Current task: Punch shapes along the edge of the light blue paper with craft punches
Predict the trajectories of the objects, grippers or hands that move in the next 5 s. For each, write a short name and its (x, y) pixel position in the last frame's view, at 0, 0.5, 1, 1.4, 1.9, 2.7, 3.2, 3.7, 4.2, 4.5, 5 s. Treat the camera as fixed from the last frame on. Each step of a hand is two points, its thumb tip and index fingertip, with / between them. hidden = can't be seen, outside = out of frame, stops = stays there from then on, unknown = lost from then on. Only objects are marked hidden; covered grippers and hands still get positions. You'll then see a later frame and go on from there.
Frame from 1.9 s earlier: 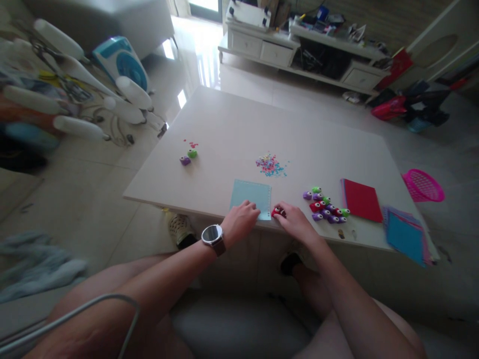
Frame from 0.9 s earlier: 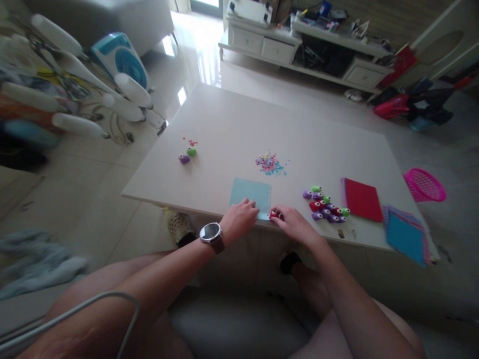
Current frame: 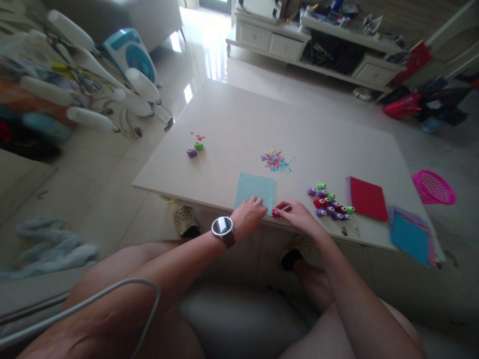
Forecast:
red craft punch: (277, 212) (275, 212) (275, 211) (275, 211) (276, 212) (294, 210) (293, 210) (293, 210) (293, 210) (293, 208) (294, 205)
left hand: (259, 214)/(262, 216) (259, 216)/(265, 216) (255, 223)/(274, 211) (255, 222)/(274, 213) (254, 217)/(273, 209) (255, 214)/(262, 214) (256, 215)/(262, 214) (255, 212)/(262, 213) (255, 214)/(260, 215) (257, 216)/(261, 217) (265, 215)/(270, 211)
right hand: (276, 211)/(275, 212) (274, 211)/(274, 213) (274, 210)/(277, 211) (272, 212)/(278, 210) (274, 210)/(279, 211) (296, 210)/(290, 206) (289, 207)/(283, 191) (284, 205)/(281, 199) (286, 187)/(284, 177) (289, 208)/(289, 199) (290, 208)/(289, 205)

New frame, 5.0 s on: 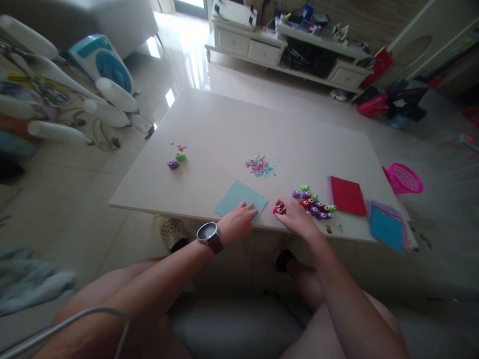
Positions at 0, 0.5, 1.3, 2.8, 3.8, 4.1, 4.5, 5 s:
light blue paper sheet: (241, 201) (246, 209) (246, 204) (239, 220) (236, 226) stops
red craft punch: (279, 209) (237, 196) hidden (180, 165) stops
purple craft punch: (296, 194) (296, 194) (296, 194) (277, 201) (265, 210) stops
left hand: (252, 222)/(257, 217) (238, 201)/(241, 197) (203, 190)/(205, 186) (244, 219)/(249, 214) (237, 222)/(243, 205) stops
right hand: (277, 212)/(275, 210) (250, 215)/(244, 205) (237, 239)/(230, 239) (277, 208)/(273, 199) (264, 211)/(262, 210) stops

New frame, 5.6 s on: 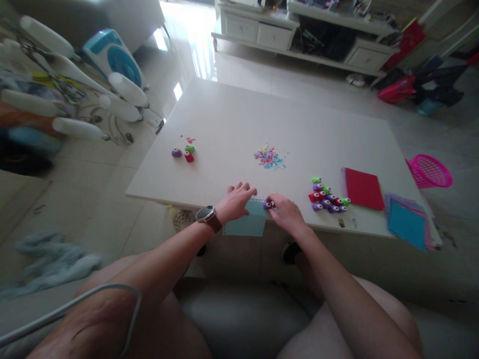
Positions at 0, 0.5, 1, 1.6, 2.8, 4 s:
left hand: (248, 214)/(255, 197) (246, 212)/(258, 206) (250, 210)/(259, 206) (250, 209)/(258, 204) (254, 210)/(252, 209) (253, 205)/(252, 207)

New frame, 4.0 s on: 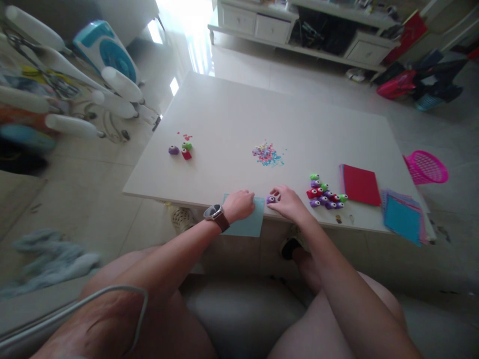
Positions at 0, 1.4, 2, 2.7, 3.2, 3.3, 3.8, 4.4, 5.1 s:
light blue paper sheet: (243, 217) (244, 215) (253, 205) (252, 201) stops
purple craft punch: (271, 199) (279, 198) (265, 187) (225, 164) (195, 148) stops
left hand: (251, 202)/(251, 204) (254, 206)/(252, 202) (266, 189)/(264, 185) (215, 177)/(216, 176) (236, 189)/(238, 181) (239, 193)/(242, 181) (238, 199)/(242, 180) stops
right hand: (270, 202)/(270, 198) (282, 201)/(275, 197) (267, 194)/(264, 187) (251, 220)/(247, 219) (249, 221)/(247, 217) (248, 221)/(244, 215) (238, 278)/(234, 277) (239, 273)/(234, 276) (236, 280)/(234, 278)

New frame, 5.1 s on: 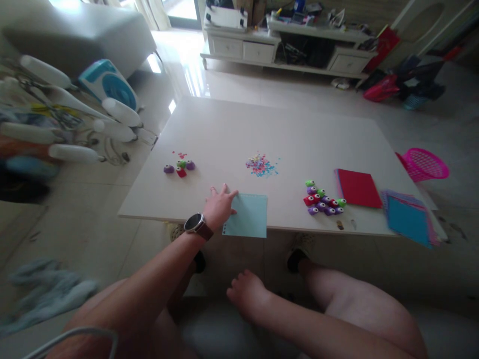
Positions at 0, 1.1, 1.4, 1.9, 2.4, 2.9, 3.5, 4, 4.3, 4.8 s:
purple craft punch: (313, 210) (313, 210) (313, 210) (313, 210) (313, 210) (313, 210) (313, 210) (313, 210) (313, 210) (300, 210)
right hand: (238, 302)/(236, 300) (240, 302)/(237, 299) (238, 303)/(236, 301) (238, 302)/(236, 300) (238, 303)/(236, 300) (238, 302)/(236, 300) (240, 302)/(237, 299) (234, 274)/(235, 274) (268, 216)/(266, 216) (293, 212)/(298, 207)

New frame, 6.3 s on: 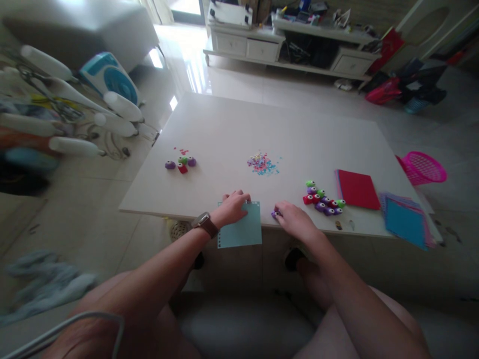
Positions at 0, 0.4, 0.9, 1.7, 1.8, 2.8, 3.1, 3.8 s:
purple craft punch: (275, 214) (274, 210) (268, 207) (267, 209) (266, 211) (264, 216) stops
left hand: (244, 212)/(249, 205) (248, 208)/(254, 202) (250, 208)/(255, 202) (250, 209)/(255, 202) (249, 211)/(255, 203) (249, 216)/(254, 217) stops
right hand: (276, 214)/(275, 215) (274, 211)/(274, 211) (269, 209)/(271, 209) (268, 212)/(269, 212) (266, 214)/(267, 214) (265, 215)/(266, 216) (264, 215)/(266, 215) (261, 213)/(263, 214)

